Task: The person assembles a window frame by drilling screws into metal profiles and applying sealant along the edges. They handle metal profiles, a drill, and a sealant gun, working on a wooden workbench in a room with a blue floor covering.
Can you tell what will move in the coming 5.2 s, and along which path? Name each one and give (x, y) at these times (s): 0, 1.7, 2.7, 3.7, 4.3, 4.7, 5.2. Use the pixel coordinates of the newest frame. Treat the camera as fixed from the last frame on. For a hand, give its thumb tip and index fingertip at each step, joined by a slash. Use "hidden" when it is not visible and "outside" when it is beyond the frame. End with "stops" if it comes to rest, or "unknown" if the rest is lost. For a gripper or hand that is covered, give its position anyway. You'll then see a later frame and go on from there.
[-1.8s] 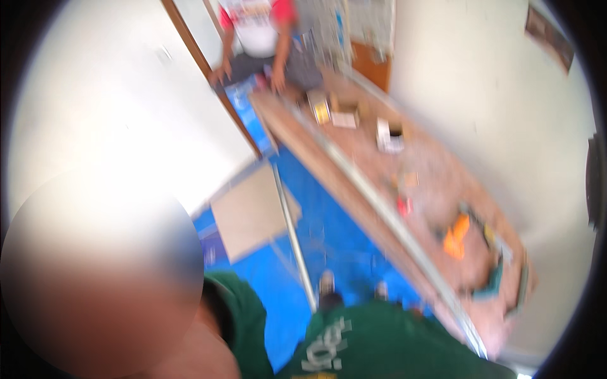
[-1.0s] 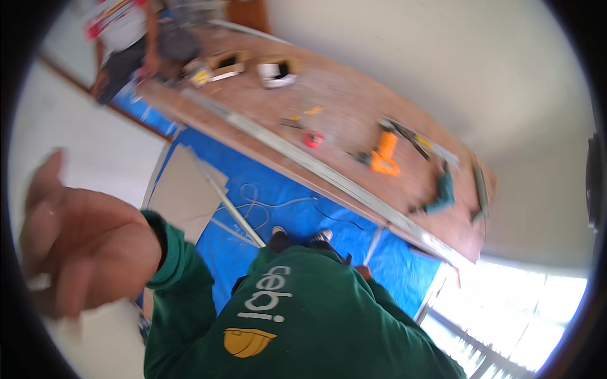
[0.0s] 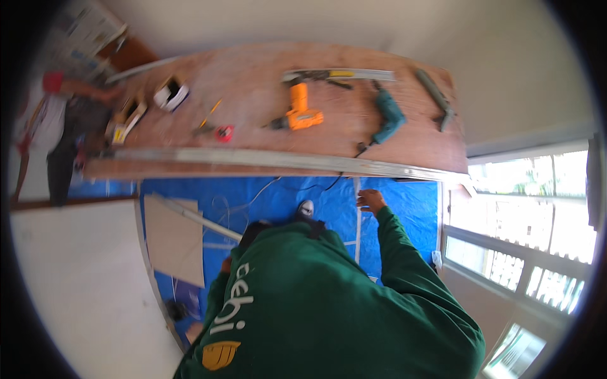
black Makita drill case: hidden (237, 354) (237, 354) (240, 352) (231, 363) (229, 366) (226, 370)
left hand: (238, 258)/(235, 252) (409, 261)/(409, 261) (284, 363)/(285, 361) (253, 348)/(248, 352) (231, 372)/(228, 372) outside outside/(217, 378)
right hand: (359, 191)/(358, 194) (310, 230)/(307, 229) (257, 306)/(258, 303) (227, 305)/(230, 301) (232, 333)/(235, 329) (229, 353)/(225, 349) (231, 348)/(228, 341)

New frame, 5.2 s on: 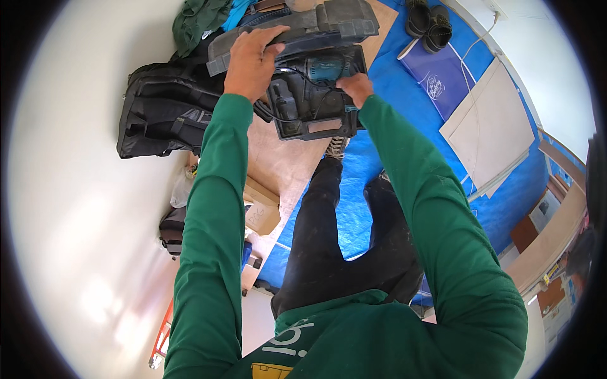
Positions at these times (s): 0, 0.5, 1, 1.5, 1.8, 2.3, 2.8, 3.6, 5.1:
black Makita drill case: (303, 76) (304, 76) (323, 93) (330, 96) (320, 88) (331, 104) (362, 138) hidden hidden
teal corded hammer drill with metal chuck: (327, 70) (332, 96) (417, 175) (378, 162) (381, 150) (445, 247) (442, 304) (449, 376) outside
left hand: (278, 46)/(286, 29) (271, 57)/(276, 39) (300, 114)/(301, 104) (301, 109)/(297, 95) (302, 108)/(300, 94) (330, 156)/(326, 134) (414, 210)/(408, 193) (472, 375)/(482, 348) (504, 230)/(500, 224)
right hand: (334, 85)/(347, 81) (335, 107)/(331, 111) (404, 195)/(400, 190) (366, 174)/(364, 175) (364, 170)/(358, 166) (424, 274)/(420, 260) (414, 323)/(413, 314) (430, 375)/(439, 365) outside

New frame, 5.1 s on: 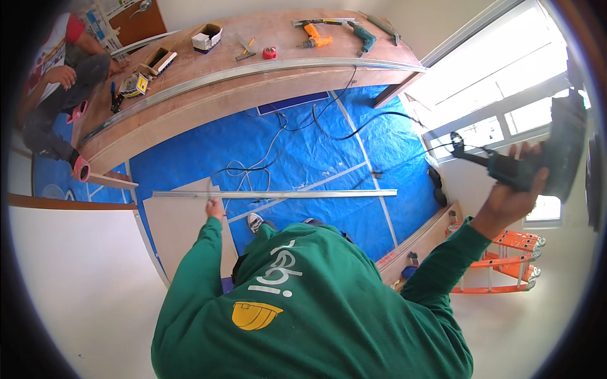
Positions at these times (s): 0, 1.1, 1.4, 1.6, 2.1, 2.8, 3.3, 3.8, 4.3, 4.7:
teal corded hammer drill with metal chuck: (560, 152) (548, 244) (544, 238) (545, 232) (539, 261) (558, 266) (561, 189) (428, 17) (307, 30) (294, 48)
left hand: (214, 194)/(216, 196) (238, 240)/(241, 242) (232, 229)/(232, 232) (232, 230)/(232, 237) (237, 228)/(235, 234) (241, 245)/(235, 248) (227, 241)/(223, 250) (179, 219)/(187, 229) (153, 198)/(162, 199) (125, 152)/(138, 151)
right hand: (545, 172)/(540, 149) (535, 254)/(536, 239) (531, 245)/(532, 232) (527, 246)/(528, 232) (517, 275)/(520, 261) (545, 272)/(548, 251) (544, 210)/(543, 184) (433, 45)/(415, 32) (312, 34)/(306, 37) (297, 51)/(292, 55)

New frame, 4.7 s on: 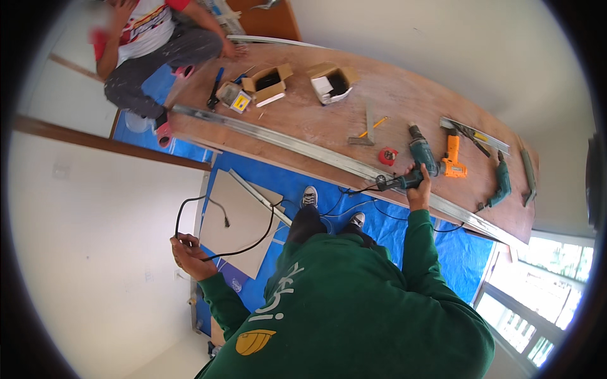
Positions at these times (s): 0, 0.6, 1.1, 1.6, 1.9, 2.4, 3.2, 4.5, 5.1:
teal corded hammer drill with metal chuck: (422, 156) (420, 159) (423, 163) (407, 145) (397, 150) (371, 156) (347, 140) (341, 142) (339, 140)
small fastener box with yellow label: (234, 97) (234, 97) (234, 97) (234, 97) (234, 97) (234, 97) (236, 102) (227, 83) (227, 83)
left hand: (169, 241)/(182, 239) (297, 120)/(304, 122) (343, 151)/(341, 146) (383, 117)/(391, 124) (332, 146)/(333, 142) (227, 104)/(225, 102) (241, 104)/(237, 102) (317, 79)/(316, 78) (271, 90)/(272, 90)
right hand: (423, 163)/(416, 162) (419, 169)/(414, 169) (420, 174)/(415, 173) (409, 169)/(402, 167) (404, 169)/(401, 169) (370, 170)/(377, 175) (344, 153)/(358, 150) (340, 156)/(353, 148) (340, 154)/(351, 149)

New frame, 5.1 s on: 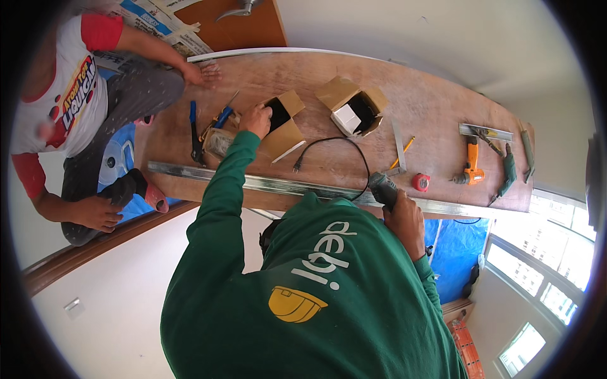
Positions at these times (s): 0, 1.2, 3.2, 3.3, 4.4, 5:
teal corded hammer drill with metal chuck: (383, 189) (385, 190) (383, 190) (383, 192) (409, 196) (459, 180)
small fastener box with yellow label: (220, 144) (217, 143) (271, 164) stops
thin drill bit: (233, 99) (233, 99) (238, 101) (240, 101) (234, 93) (403, 123)
left hand: (268, 119)/(269, 117) (244, 130)/(232, 122) (246, 119)/(245, 118) (246, 119)/(244, 119) (230, 102)/(232, 93) (400, 121)/(408, 122)
right hand: (389, 207)/(398, 199) (391, 208)/(399, 198) (389, 207)/(398, 201) (389, 209)/(398, 203) (406, 213)/(409, 213) (458, 213)/(448, 195)

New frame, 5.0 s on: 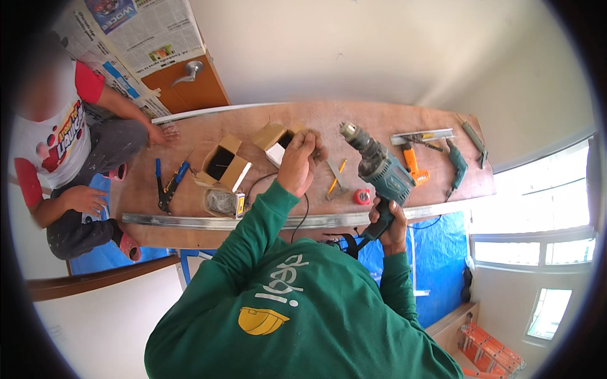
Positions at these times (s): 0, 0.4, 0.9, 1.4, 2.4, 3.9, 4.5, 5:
teal corded hammer drill with metal chuck: (383, 173) (388, 168) (390, 166) (339, 177) (267, 209) (257, 209) (288, 210) (338, 212)
thin drill bit: (311, 138) (337, 111) (344, 108) hidden hidden hidden hidden (361, 123)
chuck key on a black strap: hidden hidden hidden hidden hidden (351, 239) (335, 201) (399, 176)
left hand: (307, 137)/(315, 136) (318, 99)/(326, 95) (333, 97)/(340, 95) (314, 101)/(318, 105) (262, 105)/(264, 106) (250, 124)/(254, 124) (266, 113)/(277, 113) (361, 105)/(367, 119)
right hand: (392, 202)/(379, 192) (396, 200)/(382, 187) (393, 200)/(381, 185) (338, 221)/(357, 189) (363, 224)/(357, 226) (343, 242)/(340, 242) (334, 203)/(335, 202) (403, 181)/(405, 168)

